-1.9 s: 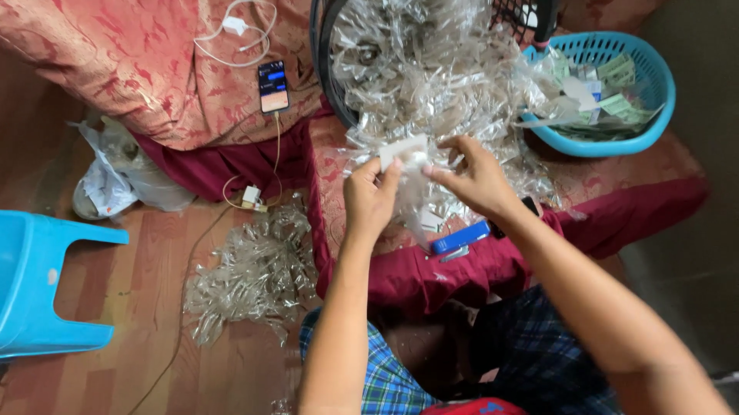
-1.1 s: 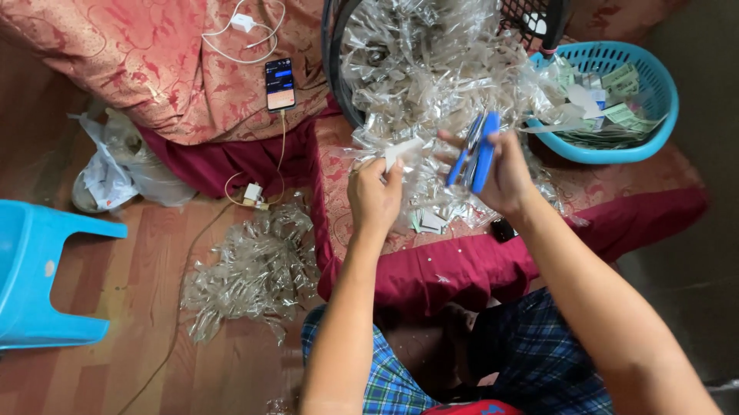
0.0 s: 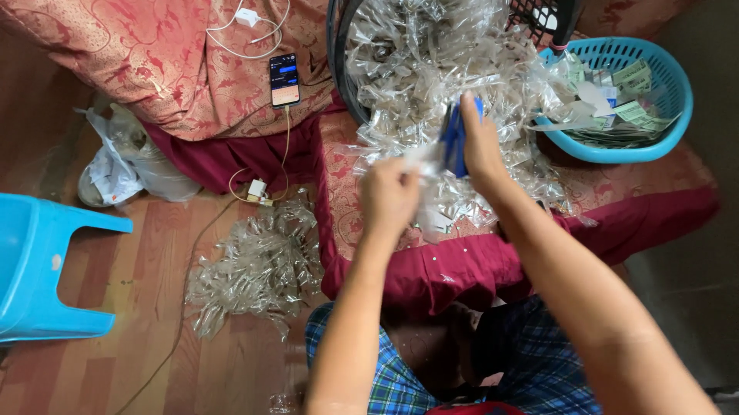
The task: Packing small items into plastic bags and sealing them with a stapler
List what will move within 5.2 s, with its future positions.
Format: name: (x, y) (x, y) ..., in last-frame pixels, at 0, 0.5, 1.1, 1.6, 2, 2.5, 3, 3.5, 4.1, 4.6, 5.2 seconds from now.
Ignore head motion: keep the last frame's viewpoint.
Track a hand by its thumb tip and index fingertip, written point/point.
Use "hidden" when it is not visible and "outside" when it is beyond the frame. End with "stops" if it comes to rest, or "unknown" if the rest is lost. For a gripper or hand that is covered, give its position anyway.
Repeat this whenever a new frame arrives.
blue stapler: (457, 136) (475, 251) stops
white header card with clear packets: (423, 165) (412, 187) (380, 211) stops
bunch of narrow clear plastic packets: hidden hidden hidden (530, 47) (466, 166) (419, 161) (425, 172) (448, 167) (447, 170) (453, 173) (454, 179)
left hand: (421, 170)/(415, 184) (417, 202)/(414, 201) (452, 283)/(437, 261) (429, 222)/(429, 223) (435, 159)/(432, 150) (406, 142)/(402, 141) (417, 145)/(411, 139) (441, 149)/(441, 145) (453, 160)/(444, 135) (460, 165)/(463, 165) (452, 168)/(455, 171)
right hand: (459, 93)/(453, 131) (450, 223)/(460, 220) (412, 184)/(414, 183) (504, 99)/(508, 104) (473, 163)/(474, 159) (446, 202)/(444, 195) (453, 182)/(450, 155) (453, 162)/(455, 142) (448, 161)/(477, 114) (450, 156)/(453, 153) (530, 129)/(540, 131)

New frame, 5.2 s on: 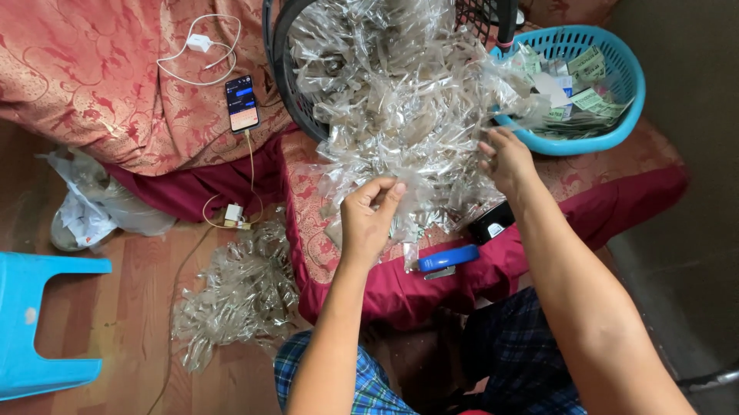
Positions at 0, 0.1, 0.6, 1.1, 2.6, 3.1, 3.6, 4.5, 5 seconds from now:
bunch of narrow clear plastic packets: (406, 196) (407, 195) (415, 195) (441, 224) (382, 203) (363, 205) (396, 192) (382, 198) (370, 203)
left hand: (403, 186)/(407, 188) (403, 186)/(408, 189) (425, 190)/(428, 192) (441, 206)/(443, 202) (375, 176)/(381, 183) (354, 168)/(362, 175) (403, 191)/(405, 192) (377, 172)/(386, 177) (368, 175)/(373, 183)
right hand: (490, 128)/(502, 128) (484, 125)/(494, 123) (422, 165)/(414, 177) (445, 132)/(439, 124) (437, 138)/(444, 125) (439, 202)/(446, 198) (380, 165)/(382, 151) (378, 161)/(381, 160) (444, 163)/(441, 152)

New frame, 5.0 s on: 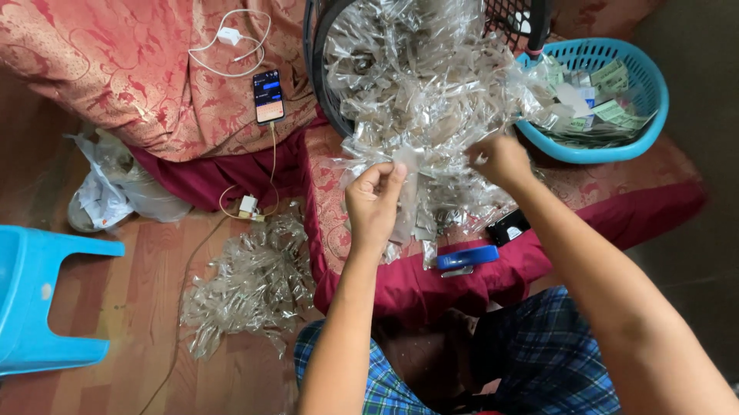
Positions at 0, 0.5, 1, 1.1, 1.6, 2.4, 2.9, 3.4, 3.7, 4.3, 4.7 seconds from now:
white header card with clear packets: (358, 226) (358, 226) (358, 226) (358, 226) (358, 226) (358, 226) (358, 226) (393, 173) (386, 163) (410, 155) (424, 164)
bunch of narrow clear plastic packets: (404, 194) (405, 199) (429, 193) (430, 194) (399, 191) (423, 194) (504, 182) (495, 204) (438, 223) (418, 222) (417, 212)
left hand: (405, 167)/(409, 175) (413, 172)/(417, 181) (435, 185)/(439, 188) (432, 182)/(436, 186) (395, 168)/(400, 170) (423, 175)/(429, 183) (463, 229)/(474, 213) (387, 171)/(394, 165) (365, 166)/(365, 149) (397, 170)/(398, 149) (406, 174)/(387, 142)
right hand: (468, 164)/(465, 154) (468, 117)/(469, 112) (413, 158)/(422, 134) (418, 151)/(425, 138) (399, 189)/(407, 134) (424, 170)/(421, 165) (544, 123)/(544, 119) (505, 142)/(504, 136) (425, 173)/(425, 162) (404, 166)/(457, 117) (413, 175)/(420, 164)

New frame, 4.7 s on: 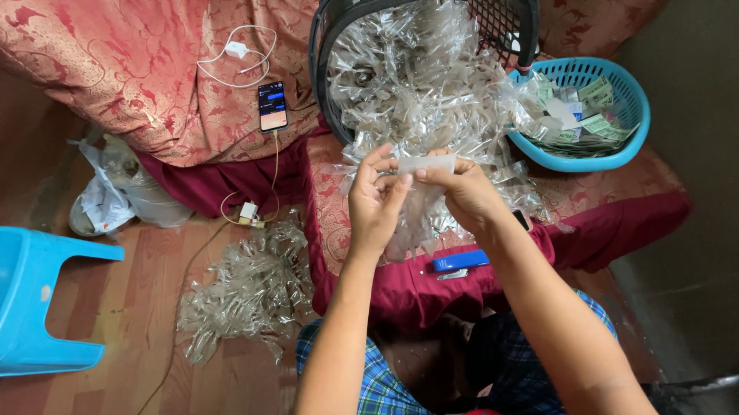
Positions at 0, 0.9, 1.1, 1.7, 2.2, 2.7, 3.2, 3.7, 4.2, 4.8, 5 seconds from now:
blue stapler: (461, 262) (451, 197) (456, 123) (445, 145) (447, 149) (465, 149) (439, 261) stops
black hole punch: (520, 221) (520, 221) (520, 221) (520, 221) (520, 221) (520, 221) (520, 221) (520, 238) (455, 210) (455, 216) (507, 215)
white header card with clear packets: (423, 168) (406, 171) (418, 188) (427, 183) (425, 192) (385, 174) (375, 176) (408, 200) (410, 208) (417, 208) (417, 202)
bunch of narrow clear plastic packets: (416, 213) (415, 210) (415, 226) (428, 221) (420, 231) (398, 230) (380, 217) (403, 233) (403, 241) (406, 239) (409, 235)
left hand: (406, 177)/(389, 147) (403, 176)/(397, 191) (424, 179)/(417, 184) (424, 185)/(418, 196) (427, 190)/(416, 201) (382, 176)/(381, 177) (372, 170)/(376, 176) (402, 184)/(403, 194) (408, 196)/(407, 201) (417, 192)/(418, 197) (410, 187)/(410, 188)
right hand: (413, 178)/(420, 169) (442, 215)/(442, 199) (443, 115)/(446, 106) (475, 107)/(443, 141) (484, 112)/(438, 147) (439, 152)/(456, 148) (479, 229)/(474, 215) (520, 255)/(528, 243) (454, 201)/(450, 191) (454, 214)/(449, 197) (505, 230)/(505, 217)

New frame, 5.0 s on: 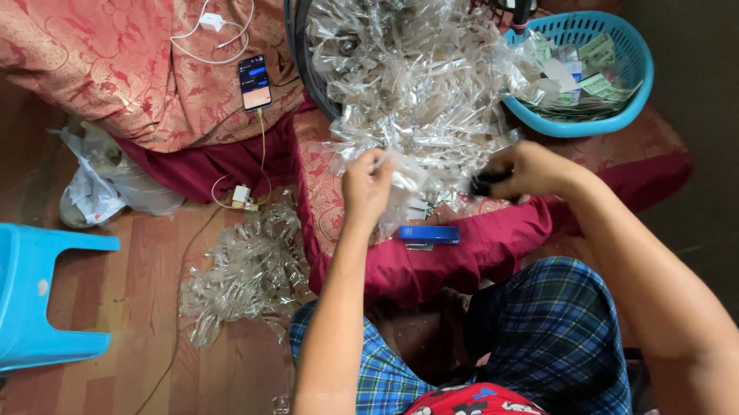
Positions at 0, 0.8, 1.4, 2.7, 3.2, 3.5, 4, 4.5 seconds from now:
black hole punch: (492, 183) (522, 172) stops
white header card with clear packets: (403, 175) (253, 255) hidden hidden hidden hidden hidden hidden
bunch of narrow clear plastic packets: hidden hidden (428, 183) (452, 176) (458, 172) (440, 172) (397, 145) (419, 155)
left hand: (394, 160)/(394, 161) (228, 189)/(189, 178) (441, 156)/(448, 141) (443, 174)/(450, 171) (443, 176)/(453, 179) (442, 165)/(449, 155) (400, 152)/(404, 154) (421, 156)/(427, 153)
right hand: (494, 199)/(494, 185) (467, 177)/(465, 174) (428, 140)/(429, 126) (465, 115)/(470, 117) (463, 114)/(469, 110) (434, 139)/(439, 134) (444, 127)/(461, 89) (421, 150)/(427, 132)

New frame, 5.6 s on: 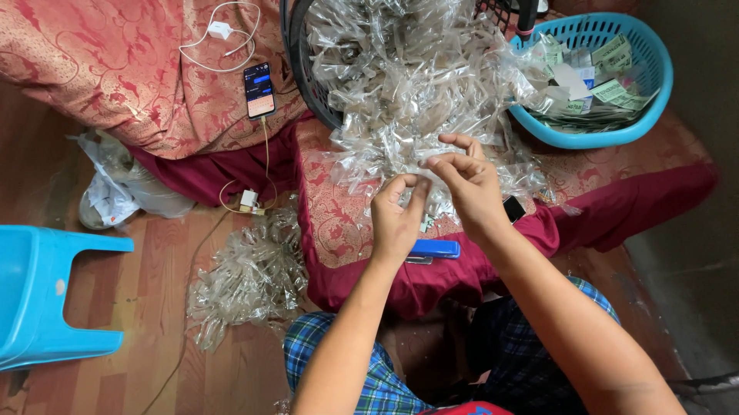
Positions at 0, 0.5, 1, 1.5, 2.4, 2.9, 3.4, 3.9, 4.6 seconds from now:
bunch of narrow clear plastic packets: (425, 179) (417, 178) (406, 176) (388, 172) (389, 174) (378, 171) (408, 179) (426, 186) (403, 188)
left hand: (426, 183)/(431, 192) (423, 175)/(428, 183) (409, 168)/(416, 175) (384, 166)/(392, 174) (393, 165)/(394, 171) (375, 162)/(379, 166) (409, 178)/(407, 179) (428, 175)/(430, 178) (398, 163)/(404, 163)
right hand: (429, 162)/(424, 165) (425, 167)/(417, 167) (520, 183)/(509, 167) (457, 155)/(463, 130) (425, 141)/(427, 141) (430, 194)/(431, 178) (410, 153)/(407, 153) (412, 128)/(413, 124) (396, 158)/(399, 149)

